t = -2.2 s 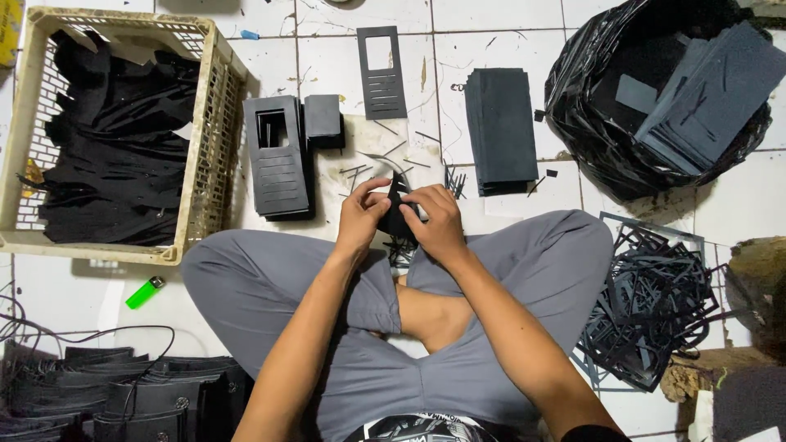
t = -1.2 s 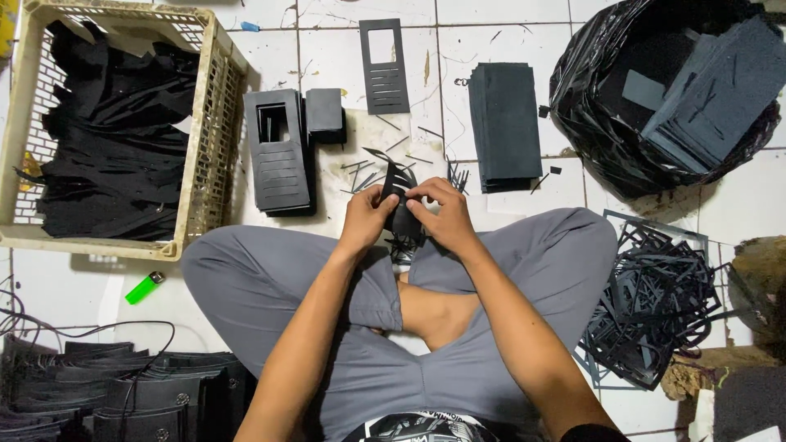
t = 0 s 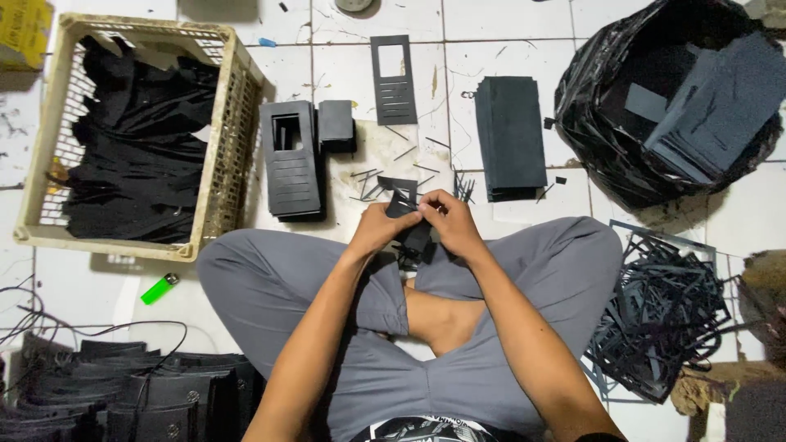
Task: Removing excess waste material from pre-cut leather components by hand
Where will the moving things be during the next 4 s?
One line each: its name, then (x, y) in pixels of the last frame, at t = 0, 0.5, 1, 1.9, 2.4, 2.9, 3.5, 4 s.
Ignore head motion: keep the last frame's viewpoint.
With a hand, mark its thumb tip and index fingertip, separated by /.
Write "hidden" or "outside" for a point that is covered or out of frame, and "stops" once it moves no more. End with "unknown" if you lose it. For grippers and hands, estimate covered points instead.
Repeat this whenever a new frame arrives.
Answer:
black slotted leather panel: (404, 209) (403, 220) (406, 217) (401, 198) (407, 196) (409, 195) (405, 188) (403, 189)
left hand: (418, 220)/(407, 221) (411, 223)/(407, 224) (418, 234)/(410, 226) (410, 206)/(402, 203) (395, 194)/(397, 196) (395, 199)/(395, 195) (398, 204)/(402, 199) (400, 207)/(405, 207)
right hand: (421, 208)/(419, 207) (417, 213)/(415, 214) (419, 214)/(417, 212) (419, 210)/(419, 208) (426, 200)/(425, 199) (420, 202)/(417, 198) (408, 203)/(407, 196) (407, 205)/(409, 203)

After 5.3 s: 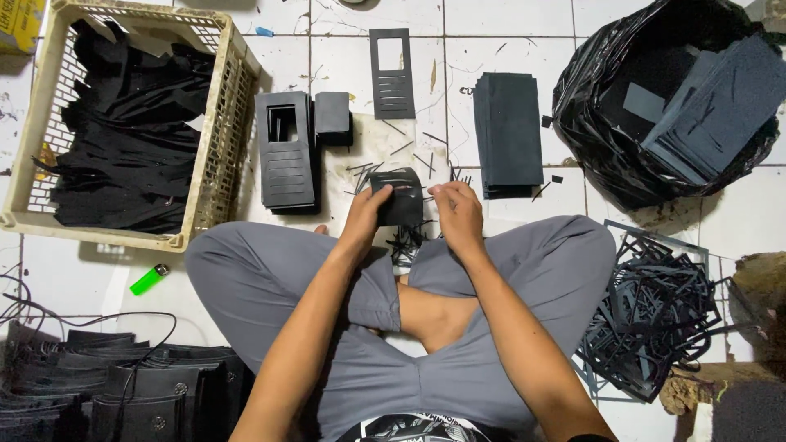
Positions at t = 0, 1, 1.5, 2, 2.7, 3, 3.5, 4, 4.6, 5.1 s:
black slotted leather panel: (398, 196) (400, 191) (405, 189) (408, 185) (397, 191) (404, 193) (403, 188) (399, 182) (399, 184) (401, 191)
left hand: (389, 185)/(396, 188) (385, 183)/(397, 198) (405, 207)/(409, 203) (402, 201)/(409, 202) (416, 211)/(407, 214) (415, 220)/(413, 217) (403, 205)/(405, 190) (389, 194)/(398, 184) (404, 200)/(411, 195) (411, 217)/(411, 220)
right hand: (437, 189)/(428, 195) (402, 205)/(404, 198) (416, 199)/(418, 201) (408, 201)/(409, 198) (421, 197)/(420, 194) (426, 195)/(424, 193) (428, 196)/(422, 185) (407, 201)/(405, 195) (417, 196)/(415, 194) (411, 203)/(410, 201)

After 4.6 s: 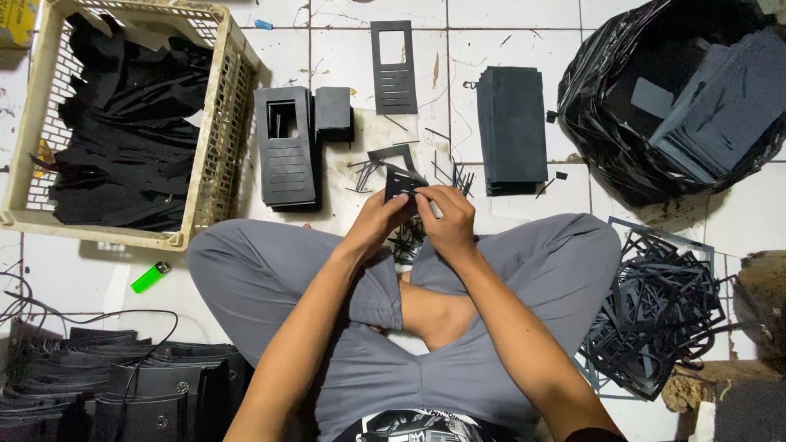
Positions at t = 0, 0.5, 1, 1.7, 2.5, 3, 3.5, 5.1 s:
black slotted leather panel: (400, 180) (402, 188) (406, 192) (398, 175) (416, 198) (405, 197) (281, 149) (279, 155)
left hand: (405, 197)/(413, 191) (413, 214)/(412, 217) (416, 225)/(414, 226) (405, 204)/(409, 185) (401, 189)/(401, 184) (385, 198)/(383, 177) (261, 157)/(253, 134) (434, 134)/(404, 87)
right hand: (419, 193)/(416, 191) (412, 200)/(411, 198) (411, 204)/(408, 203) (441, 176)/(421, 192) (437, 186)/(430, 174) (430, 189)/(430, 172) (315, 150)/(317, 124) unknown

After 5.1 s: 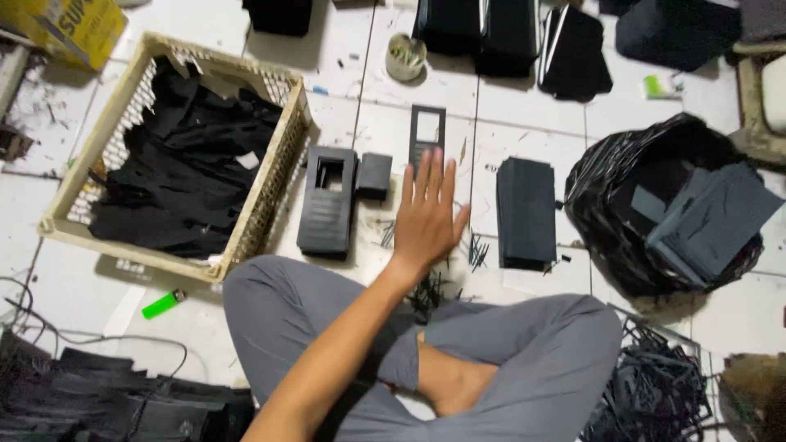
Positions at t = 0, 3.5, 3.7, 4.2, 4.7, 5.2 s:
left hand: (472, 199)/(453, 158) (455, 242)/(440, 192) (450, 244)/(436, 196) (430, 272)/(431, 264) (428, 266)/(431, 256) (433, 257)/(438, 250)

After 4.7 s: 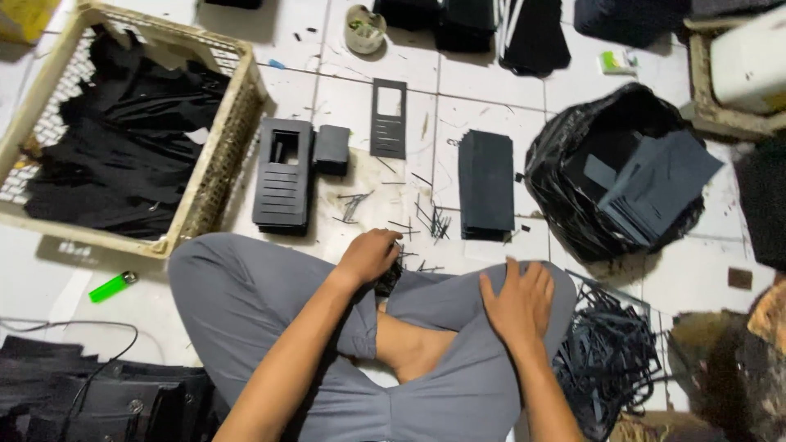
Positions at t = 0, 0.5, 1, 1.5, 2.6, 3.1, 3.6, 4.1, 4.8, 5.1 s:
dark pre-cut leather panel: (486, 182) (486, 182) (519, 173) (557, 162) (389, 203) (364, 196) (334, 184) (334, 157) (376, 208) (373, 208)
small black leather rectangle: hidden hidden hidden hidden hidden (399, 219) (316, 149) stops
left hand: (396, 247)/(399, 237) (400, 237)/(406, 230) (404, 239)/(411, 232) (495, 185)/(475, 187) (374, 221)/(380, 232) (380, 227)/(384, 238) (374, 226)/(380, 238) (372, 214)/(387, 217) (382, 219)/(376, 224) (383, 221)/(375, 231)
right hand: (480, 279)/(509, 261) (494, 215)/(515, 211) (503, 217)/(510, 216) (499, 219)/(503, 211) (386, 240)/(387, 236) (416, 217)/(415, 212) (323, 138)/(325, 116) (412, 209)/(411, 211) (410, 223)/(410, 223) (404, 222)/(402, 225)

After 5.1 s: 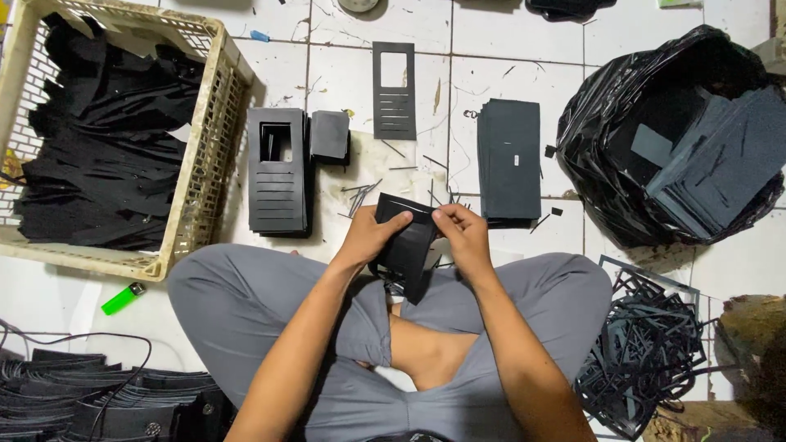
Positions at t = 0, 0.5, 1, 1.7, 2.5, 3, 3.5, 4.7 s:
dark pre-cut leather panel: (405, 242) (406, 242) (405, 244) (400, 249) (407, 253) (401, 258) (398, 262) (403, 231)
left hand: (413, 217)/(404, 228) (415, 216)/(408, 226) (412, 215)/(405, 227) (413, 216)/(407, 222) (417, 224)/(414, 233) (396, 203)/(402, 213) (389, 205)/(396, 212) (380, 200)/(381, 187)
right hand: (436, 214)/(433, 217) (441, 210)/(436, 215) (435, 209)/(431, 210) (423, 216)/(423, 213) (441, 204)/(439, 200) (410, 226)/(412, 225) (398, 231)/(400, 232) (410, 299)/(400, 273)

